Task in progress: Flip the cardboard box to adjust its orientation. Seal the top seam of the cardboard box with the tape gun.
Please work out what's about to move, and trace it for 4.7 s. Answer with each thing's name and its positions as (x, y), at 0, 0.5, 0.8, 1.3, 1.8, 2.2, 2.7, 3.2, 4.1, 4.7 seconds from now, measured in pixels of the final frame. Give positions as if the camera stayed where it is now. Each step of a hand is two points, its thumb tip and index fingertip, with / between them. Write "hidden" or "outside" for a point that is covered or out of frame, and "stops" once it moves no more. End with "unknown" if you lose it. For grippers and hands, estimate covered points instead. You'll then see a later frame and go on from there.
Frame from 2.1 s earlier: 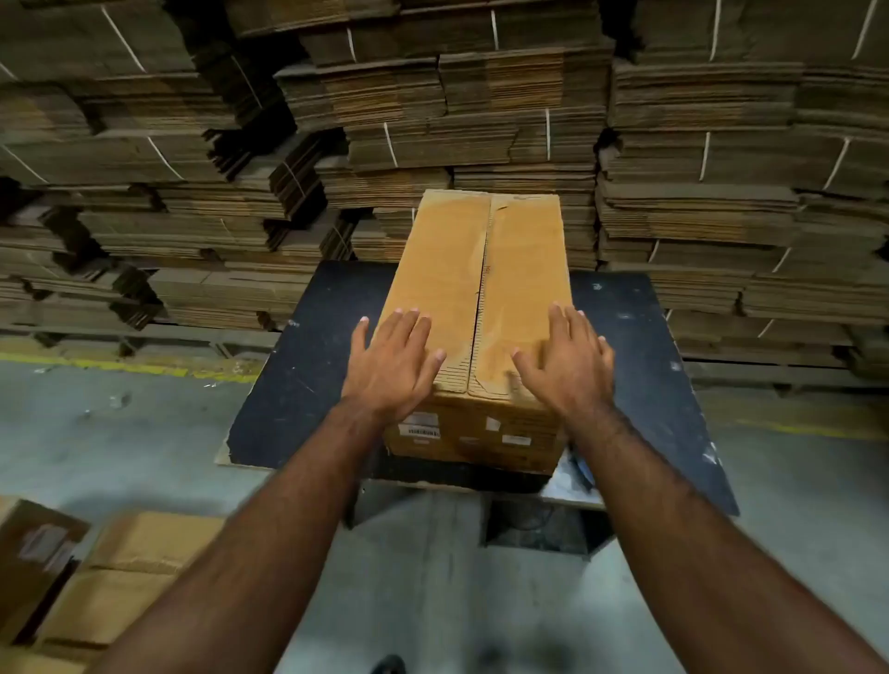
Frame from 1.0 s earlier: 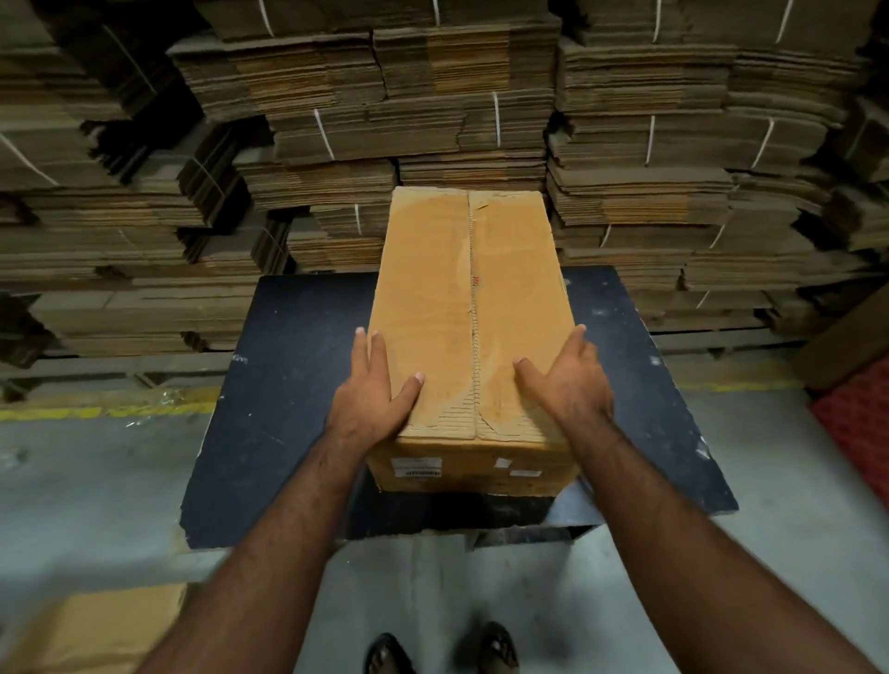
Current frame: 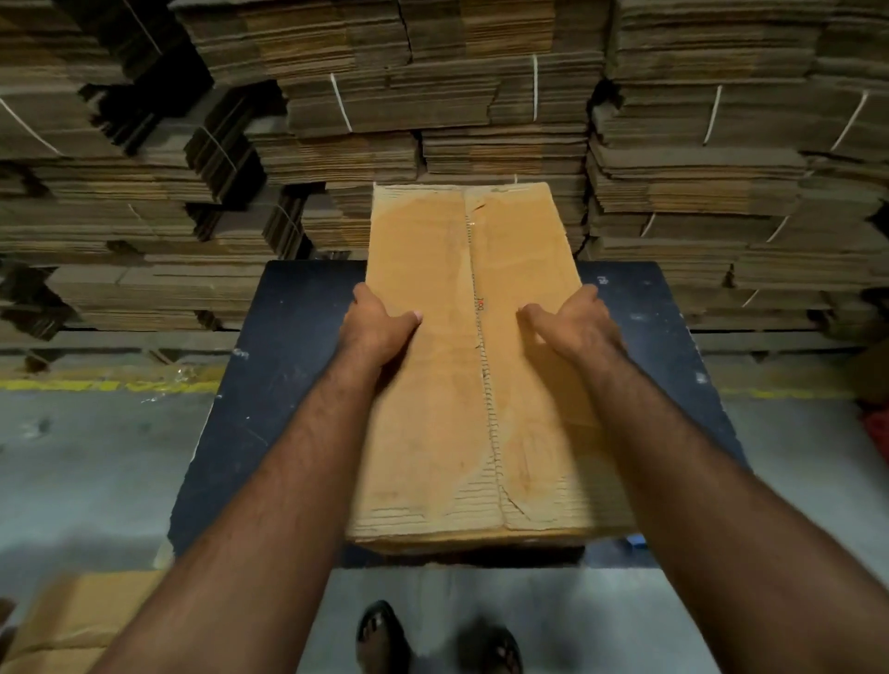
brown cardboard box: (482, 364) (399, 350) (390, 340) (396, 348) (442, 365) (442, 360) (437, 349) (445, 355) stops
blue tape dispenser: (636, 541) (636, 541) (636, 541) (636, 541) (636, 541) (636, 541) (636, 541) (636, 541) (812, 445) (451, 246)
left hand: (417, 310)/(371, 294) (286, 289)/(217, 267) (257, 255)/(227, 226) (264, 315)/(204, 299) (285, 359)/(224, 336) (376, 350)/(359, 313) (327, 328)/(292, 296) (592, 390)/(560, 342) (628, 419)/(601, 360) (340, 155)/(398, 227)
right hand: (527, 305)/(579, 297) (412, 248)/(459, 234) (418, 253)/(467, 224) (524, 323)/(577, 298) (542, 316)/(595, 298) (440, 349)/(464, 311) (578, 317)/(615, 284) (705, 390)/(694, 404) (793, 445)/(782, 417) (445, 293)/(448, 204)

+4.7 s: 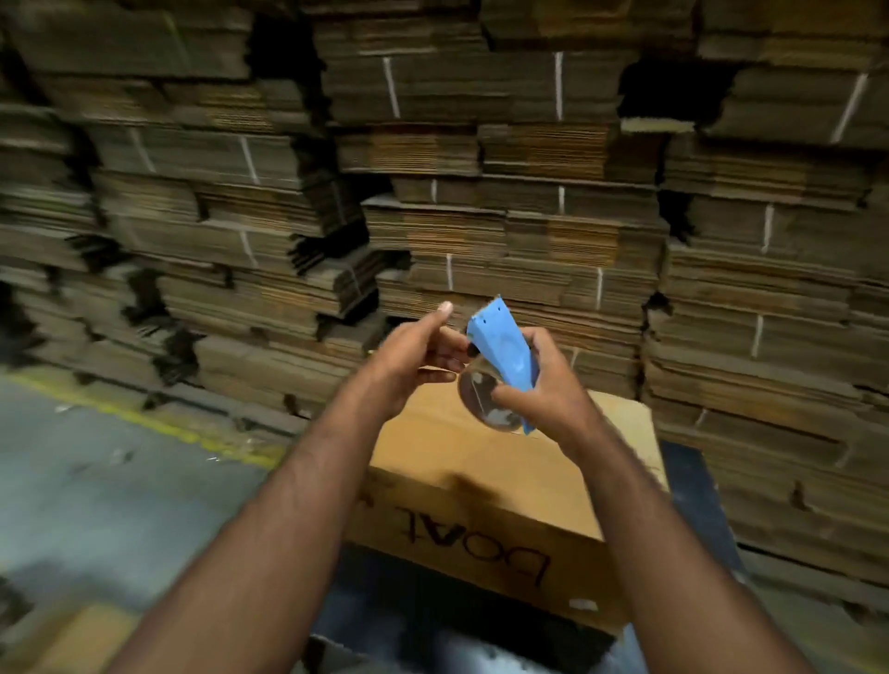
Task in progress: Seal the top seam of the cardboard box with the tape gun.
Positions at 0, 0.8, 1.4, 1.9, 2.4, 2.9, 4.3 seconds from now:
blue tape dispenser: (499, 361) (346, 328) (395, 335) (409, 368) (399, 381) (390, 381) (430, 386)
left hand: (452, 309)/(472, 351) (336, 291)/(340, 308) (347, 304)/(344, 312) (326, 355)/(326, 359) (349, 384)/(344, 392) (355, 387)/(354, 361) (376, 409)/(369, 367)
right hand: (491, 395)/(504, 345) (341, 350)/(365, 309) (386, 351)/(408, 323) (400, 382)/(410, 353) (394, 397)/(407, 375) (390, 399)/(403, 376) (415, 392)/(424, 372)

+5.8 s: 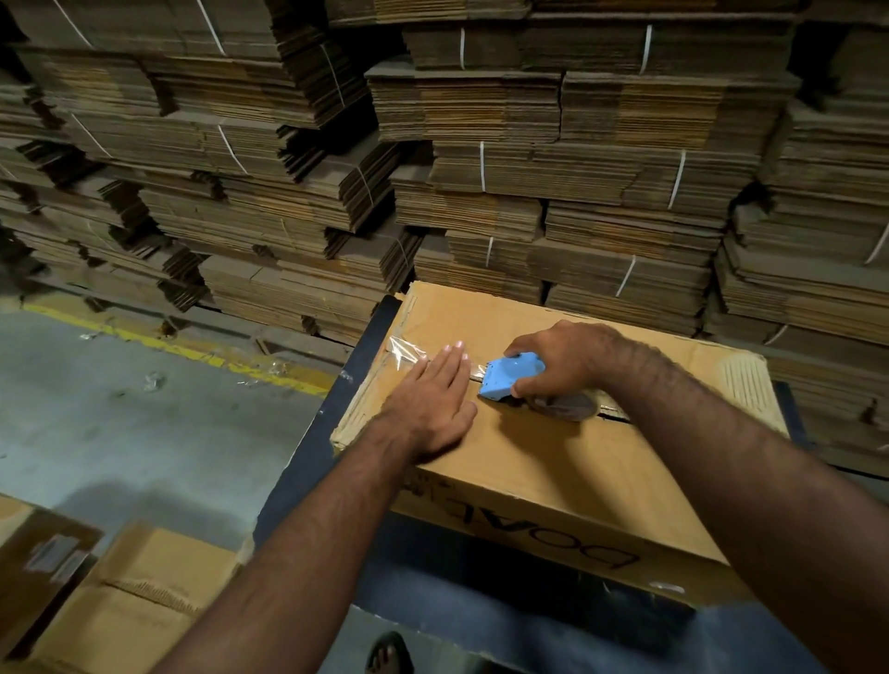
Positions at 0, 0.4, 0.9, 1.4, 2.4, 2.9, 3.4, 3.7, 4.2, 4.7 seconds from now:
blue tape dispenser: (526, 381) (528, 381) (526, 378) (560, 382) (702, 422) (696, 417) (697, 417) (693, 417) (687, 422) (652, 409)
left hand: (476, 396)/(468, 349) (475, 406)/(481, 360) (425, 364)/(398, 326) (427, 367)/(404, 330) (538, 418)/(516, 370) (603, 452)/(569, 388) (633, 444)/(596, 375) (636, 469)/(616, 402) (637, 455)/(616, 392) (615, 444)/(600, 382)
right hand: (511, 386)/(508, 349) (512, 388)/(510, 352) (505, 383)/(508, 347) (539, 386)/(535, 348) (681, 430)/(664, 386) (673, 425)/(663, 385) (675, 425)/(667, 385) (674, 423)/(664, 383) (671, 428)/(658, 388) (639, 418)/(626, 373)

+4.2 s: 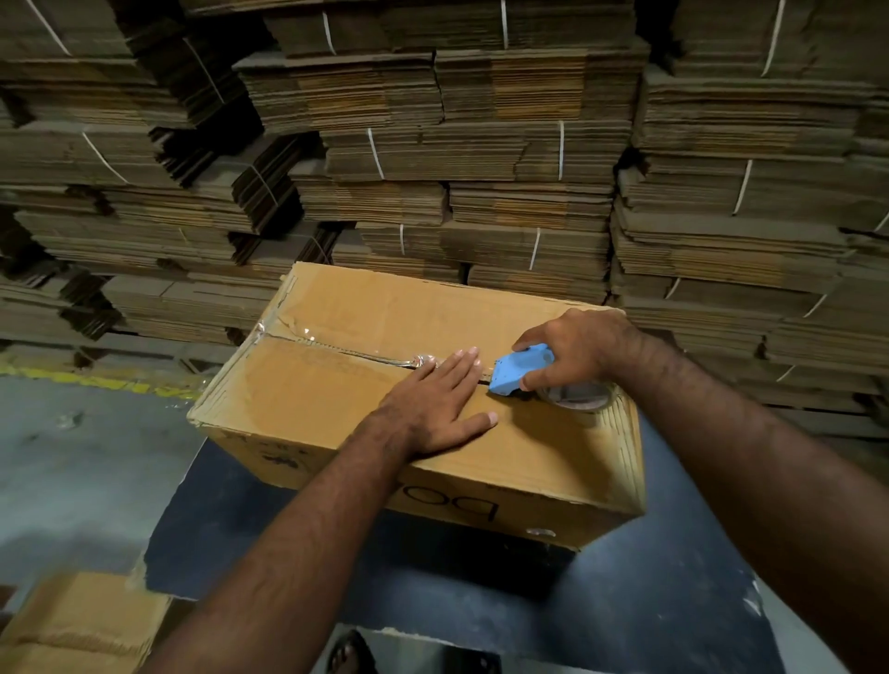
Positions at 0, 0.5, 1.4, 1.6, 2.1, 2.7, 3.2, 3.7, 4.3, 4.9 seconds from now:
blue tape dispenser: (536, 375) (504, 369) (489, 369) (485, 369) (478, 368) (480, 362) (608, 372) (655, 389) (657, 397) (624, 409)
left hand: (493, 414)/(480, 358) (473, 407)/(462, 350) (411, 411)/(408, 365) (388, 391)/(381, 343) (302, 353)/(285, 317) (272, 341)/(246, 308) (277, 347)/(250, 312) (282, 342)/(253, 312) (528, 428)/(495, 364) (526, 436)/(499, 377)
right hand: (517, 383)/(515, 348) (486, 378)/(483, 337) (481, 378)/(483, 344) (481, 373)/(485, 339) (473, 375)/(484, 343) (470, 369)/(477, 331) (590, 377)/(582, 338) (645, 394)/(624, 351) (637, 402)/(628, 361) (600, 406)/(598, 368)

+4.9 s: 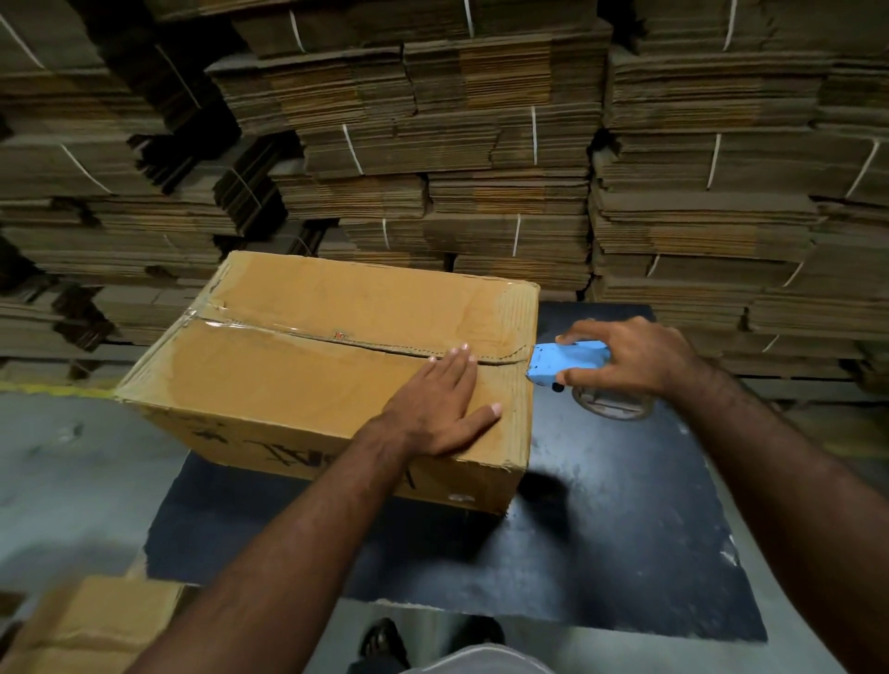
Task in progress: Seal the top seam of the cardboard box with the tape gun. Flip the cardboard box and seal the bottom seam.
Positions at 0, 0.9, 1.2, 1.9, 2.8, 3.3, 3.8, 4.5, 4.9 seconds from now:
blue tape dispenser: (583, 371) (582, 376) (585, 375) (586, 390) (579, 447) (593, 474) stops
left hand: (496, 405)/(471, 352) (550, 408)/(528, 341) (550, 406)/(522, 332) (554, 406)/(552, 341) (559, 402)/(557, 340) (527, 409)/(522, 362) (476, 376)/(470, 335) (197, 334)/(192, 302) (196, 315)/(201, 305)
right hand: (564, 371)/(565, 338) (571, 372)/(570, 345) (572, 373)/(577, 342) (575, 387)/(577, 365) (559, 469)/(570, 425) (557, 354)/(519, 351) (528, 351)/(540, 325) (230, 352)/(254, 318) (231, 353)/(258, 320)

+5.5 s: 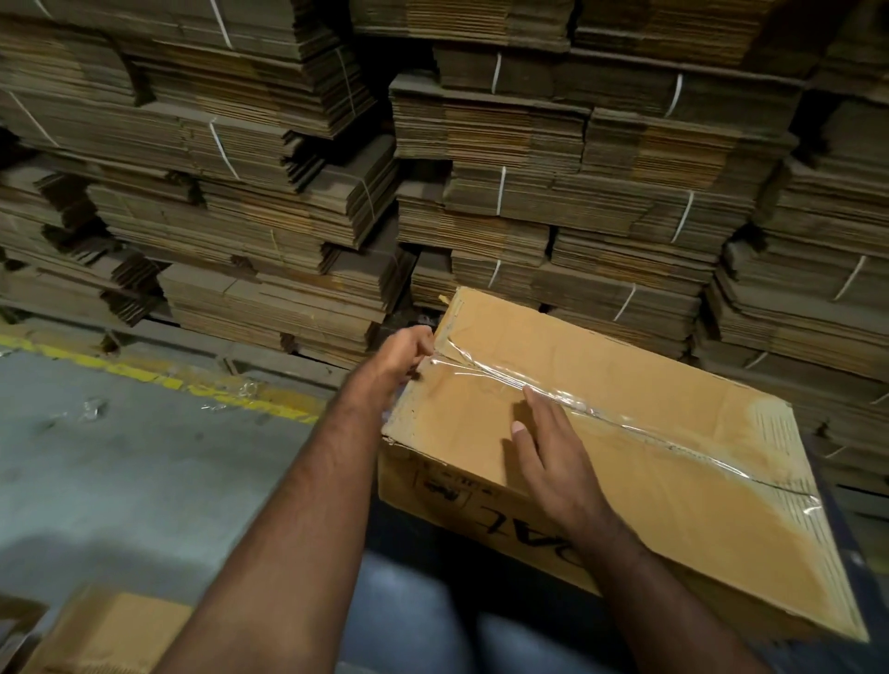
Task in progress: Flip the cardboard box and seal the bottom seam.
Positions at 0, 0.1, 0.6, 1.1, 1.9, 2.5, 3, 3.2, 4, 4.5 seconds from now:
brown cardboard box: (611, 459) (611, 459) (601, 445) (613, 429) (676, 488) (674, 509) (656, 492) stops
blue tape dispenser: (795, 603) (795, 603) (795, 603) (795, 603) (795, 603) (795, 603) (780, 586) (774, 592) outside outside
left hand: (435, 357)/(445, 350) (441, 339)/(446, 336) (562, 500)/(558, 402) (600, 408)/(557, 388) (596, 523)/(566, 466) (613, 570)/(564, 496) (640, 555)/(589, 494) (646, 562)/(582, 494) outside outside
right hand: (516, 421)/(528, 384) (527, 407)/(540, 369) (616, 363)/(648, 344) (692, 373)/(701, 359) (781, 558)/(802, 509) (859, 637)/(853, 598) (783, 630)/(799, 592) (785, 639)/(795, 583) outside outside

